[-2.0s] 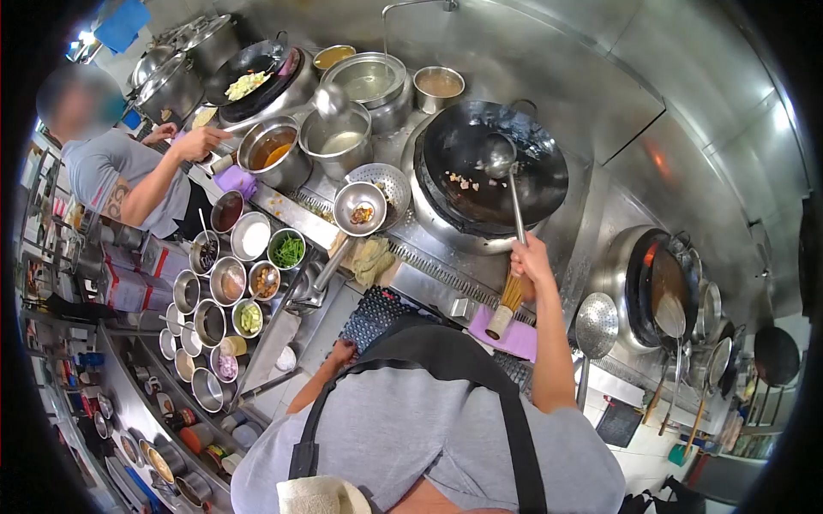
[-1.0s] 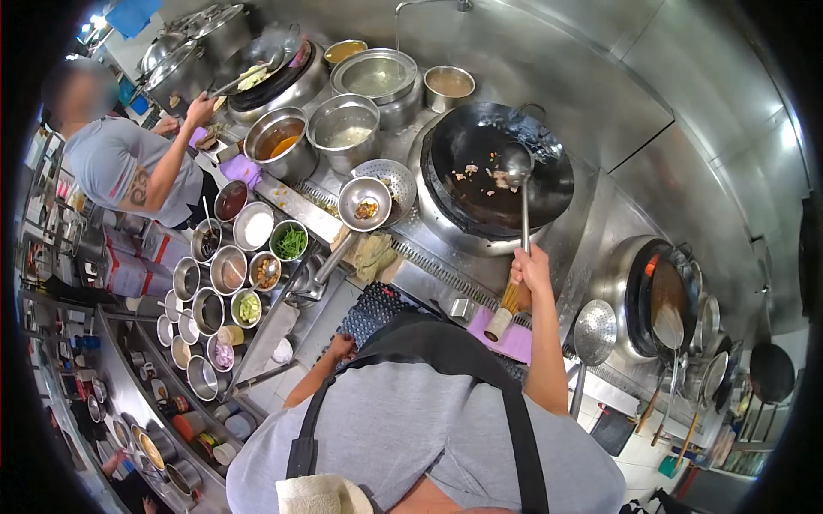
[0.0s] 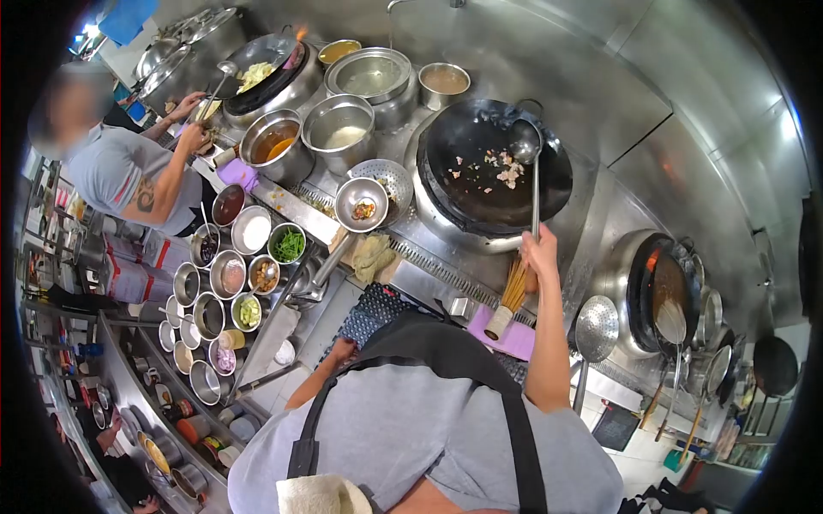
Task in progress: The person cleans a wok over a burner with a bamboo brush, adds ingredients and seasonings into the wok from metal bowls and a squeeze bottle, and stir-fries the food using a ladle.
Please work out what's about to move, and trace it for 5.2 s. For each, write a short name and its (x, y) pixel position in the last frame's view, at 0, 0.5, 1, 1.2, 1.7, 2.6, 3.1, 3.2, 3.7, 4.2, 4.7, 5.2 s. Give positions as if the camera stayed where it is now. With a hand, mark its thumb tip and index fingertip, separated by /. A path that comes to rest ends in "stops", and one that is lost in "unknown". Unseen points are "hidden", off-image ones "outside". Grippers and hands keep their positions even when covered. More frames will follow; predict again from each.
long-handled steel ladle: (536, 180) (493, 217) (520, 196) (498, 199) (490, 193) (512, 187) (487, 198) (487, 195) (403, 180) (313, 235) (293, 270) (477, 180)
steel serving spoon: (264, 278) (264, 278) (264, 278) (264, 278) (264, 278) (264, 278) (264, 278) (262, 280) (267, 284) (272, 289) (236, 267) (268, 288)
left hand: (356, 339)/(357, 344) (350, 339)/(352, 343) (355, 336)/(357, 338) (352, 336)/(354, 338) (346, 352)/(348, 358) (356, 330)/(356, 331) (263, 286)/(263, 286) (250, 287)/(247, 288) (260, 293)/(259, 293) (262, 304)/(263, 305) (231, 291)/(228, 291) (282, 256)/(281, 257)
right hand: (523, 231)/(524, 229) (527, 304)/(529, 272) (517, 255)/(518, 246) (509, 263)/(507, 252) (511, 274)/(517, 246) (516, 250)/(518, 240) (510, 276)/(515, 249) (508, 273)/(511, 253) (446, 271)/(447, 250) (368, 287)/(361, 273) (348, 295)/(337, 294) (485, 277)/(498, 249)

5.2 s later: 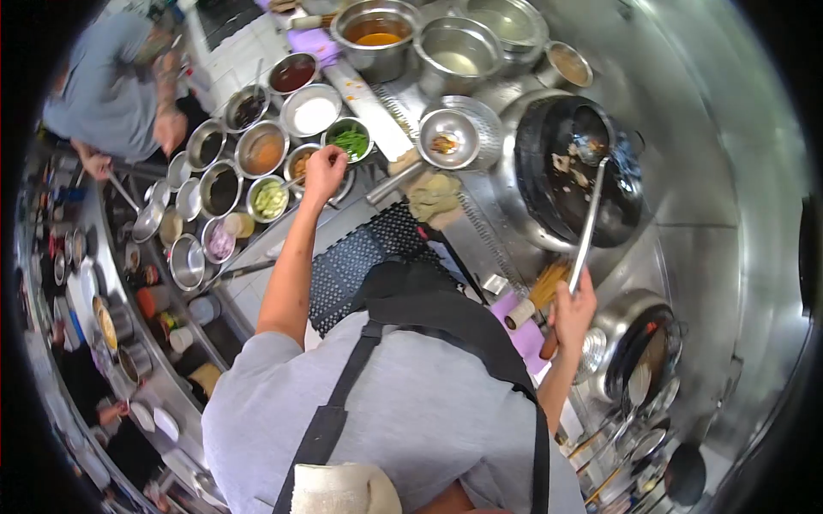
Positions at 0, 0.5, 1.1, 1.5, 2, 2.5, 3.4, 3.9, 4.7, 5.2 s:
long-handled steel ladle: (597, 193) (576, 219) (618, 267) (610, 268) (605, 249) (607, 223) (601, 194) (623, 216) (574, 219) (593, 208)
small steel ingredient bowl: (449, 139) (456, 142) (600, 142) (622, 142) (601, 154) (544, 99) (473, 137) (469, 136) (456, 146) (462, 156)
left hand: (345, 156)/(341, 156) (430, 140)/(424, 141) (576, 136)/(578, 134) (602, 137)/(604, 135) (579, 151)/(583, 148) (519, 114)/(515, 113) (447, 154)/(444, 154) (443, 155)/(444, 154) (432, 165)/(436, 164) (437, 173)/(441, 169)
right hand: (562, 283)/(579, 262) (561, 298)/(577, 273) (568, 340)/(589, 327) (569, 342)/(592, 326) (574, 326)/(596, 306) (572, 287)/(586, 272) (579, 242)/(592, 232) (585, 250)/(593, 242) (555, 300)/(562, 281) (559, 276)/(565, 266)

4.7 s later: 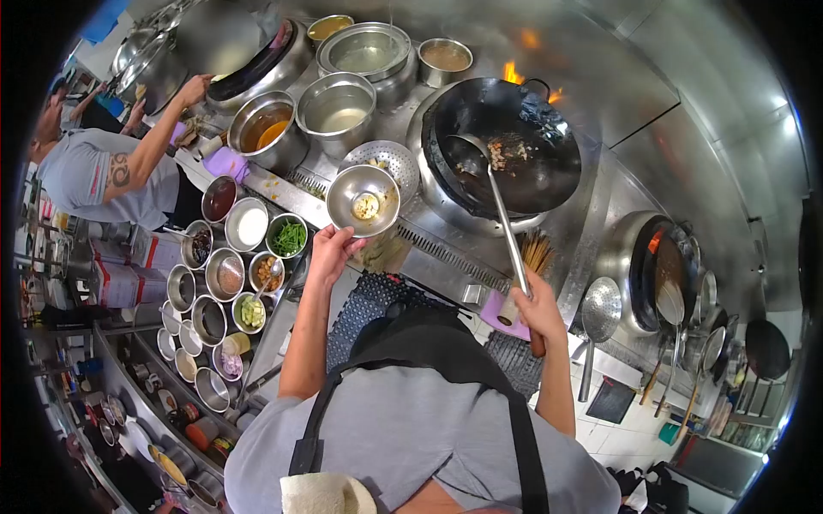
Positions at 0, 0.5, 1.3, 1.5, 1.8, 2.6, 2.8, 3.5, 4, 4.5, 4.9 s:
long-handled steel ladle: (499, 203) (514, 181) (501, 198) (518, 190) (508, 207) (525, 165) (507, 194) (533, 190) (566, 188) (403, 108) (440, 54)
small steel ingredient bowl: (363, 200) (372, 205) (359, 209) (361, 205) (364, 207) (386, 210) (373, 210) (367, 222) (361, 236) (339, 221) (312, 236)
left hand: (350, 228)/(354, 224) (359, 232)/(362, 226) (347, 235)/(352, 232) (349, 230)/(354, 227) (351, 231)/(356, 227) (371, 231)/(375, 228) (360, 232)/(364, 229) (356, 249)/(359, 244) (355, 265)/(358, 259) (333, 248)/(335, 243) (306, 262)/(311, 258)
right hand: (518, 286)/(519, 265) (514, 262)/(517, 249) (519, 291)/(521, 266) (519, 269)/(523, 247) (528, 292)/(533, 265) (522, 226)/(525, 218) (521, 271)/(531, 246) (523, 241)/(523, 241) (570, 257)/(580, 237) (447, 169)/(436, 160) (448, 87)/(456, 85)

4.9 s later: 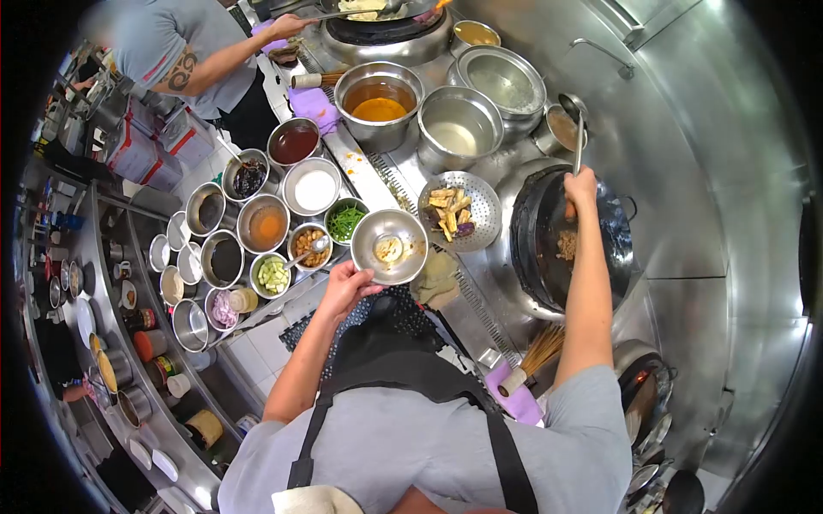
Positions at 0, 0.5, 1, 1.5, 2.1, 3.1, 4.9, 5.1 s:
long-handled steel ladle: (580, 139) (589, 153) (534, 152) (489, 156) (546, 226) (615, 353) (593, 298) (604, 317)
small steel ingredient bowl: (390, 247) (398, 229) (438, 232) (425, 246) (484, 204) (605, 265) (179, 467) (183, 472)
left hand: (371, 270)/(377, 267) (378, 254)/(383, 250) (415, 253)/(417, 251) (405, 267)/(408, 263) (462, 218)/(462, 215) (576, 249)/(572, 249) (189, 452)/(187, 451) (196, 438)/(199, 435)
right hand: (570, 171)/(576, 173) (581, 202)/(590, 191) (536, 220)/(533, 212) (498, 203)/(498, 201) (569, 310)/(552, 288) (571, 419)/(582, 400) (574, 332)/(574, 336) (570, 339)/(570, 343)

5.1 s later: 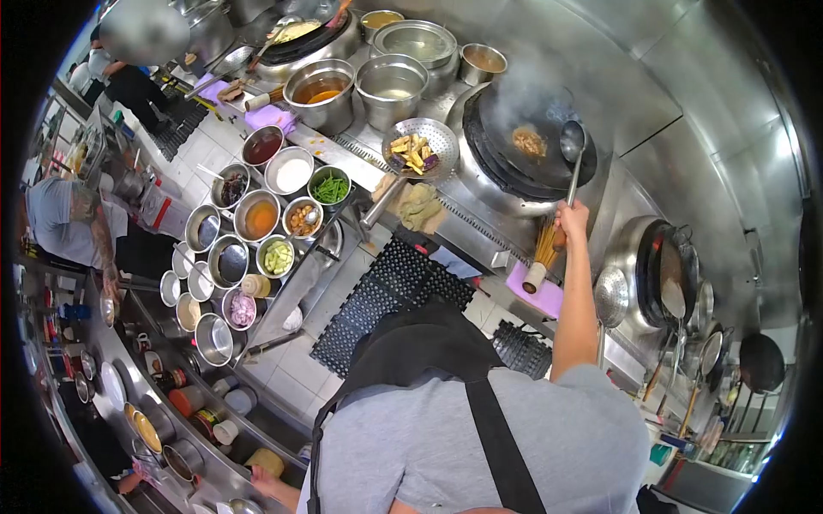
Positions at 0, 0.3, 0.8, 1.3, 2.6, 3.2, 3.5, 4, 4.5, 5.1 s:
long-handled steel ladle: (577, 167) (569, 154) (500, 43) (483, 35) (586, 154) (631, 214) (574, 194) (530, 126) (247, 188) (199, 218)
thin steel seasoning spoon: hidden hidden hidden hidden hidden hidden hidden hidden (186, 273) (186, 297)
left hand: (250, 464)/(252, 459) (334, 377)/(333, 375) (362, 347)/(361, 345) (384, 388)/(384, 390) (381, 336)/(380, 339) (383, 307)/(381, 303) (388, 314)/(387, 311) (328, 323)/(331, 320) (186, 279)/(188, 279) (187, 296)/(187, 300)
right hand: (559, 201)/(561, 204) (557, 206)/(564, 196) (510, 66)/(511, 67) (490, 44)/(489, 45) (603, 201)/(592, 190) (616, 279)/(618, 266) (603, 271)/(605, 245) (541, 206)/(540, 188) (302, 234)/(303, 220) (230, 255)/(238, 240)

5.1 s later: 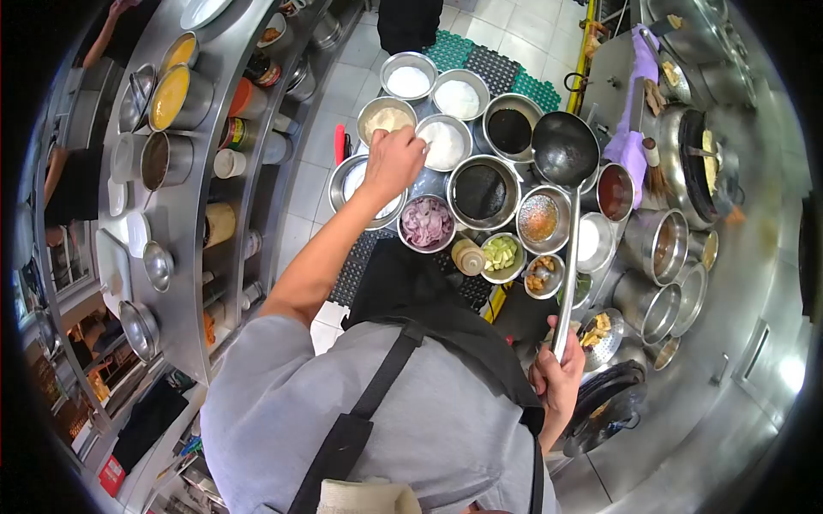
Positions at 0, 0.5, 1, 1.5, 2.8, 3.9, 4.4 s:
long-handled steel ladle: (574, 225) (556, 214) (553, 217) (536, 212) (511, 206) (500, 210) (517, 228)
thin steel seasoning spoon: (423, 145) (420, 136) (422, 136) (435, 87) (364, 115) (371, 124) (394, 124)
left hand: (426, 149)/(420, 149) (418, 139)/(414, 141) (415, 133)/(410, 136) (433, 90)/(429, 90) (357, 113)/(353, 115) (359, 122)/(355, 129) (378, 121)/(379, 124)
right hand: (544, 350)/(552, 321) (538, 342)/(544, 312) (537, 342)/(543, 313) (536, 347)/(537, 315) (530, 344)/(524, 310) (511, 350)/(513, 314) (533, 360)/(527, 329)

